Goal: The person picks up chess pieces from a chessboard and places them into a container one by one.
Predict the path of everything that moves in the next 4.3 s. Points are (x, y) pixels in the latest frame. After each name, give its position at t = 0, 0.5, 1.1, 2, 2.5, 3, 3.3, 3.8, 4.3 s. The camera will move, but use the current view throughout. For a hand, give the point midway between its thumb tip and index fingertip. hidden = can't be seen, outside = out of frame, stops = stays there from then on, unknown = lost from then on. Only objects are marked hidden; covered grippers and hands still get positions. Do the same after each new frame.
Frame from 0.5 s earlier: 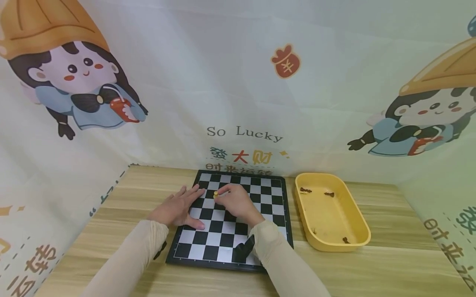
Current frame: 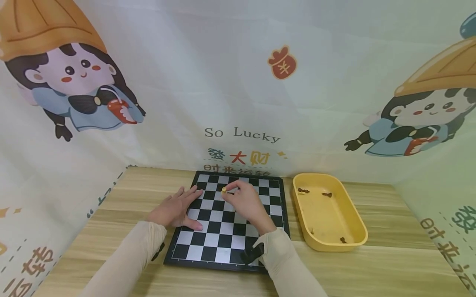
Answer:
small gold chess piece: (225, 190) (239, 187) (253, 186) (280, 180) (310, 181) (328, 187) (326, 187) (310, 213) (310, 213)
right hand: (218, 189) (232, 185) (244, 185) (269, 179) (298, 179) (315, 183) stops

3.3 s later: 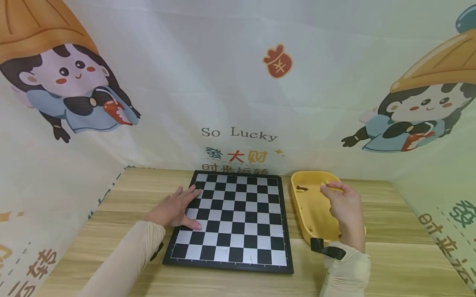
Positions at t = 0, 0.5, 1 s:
small gold chess piece: (324, 185) (308, 211) (308, 211)

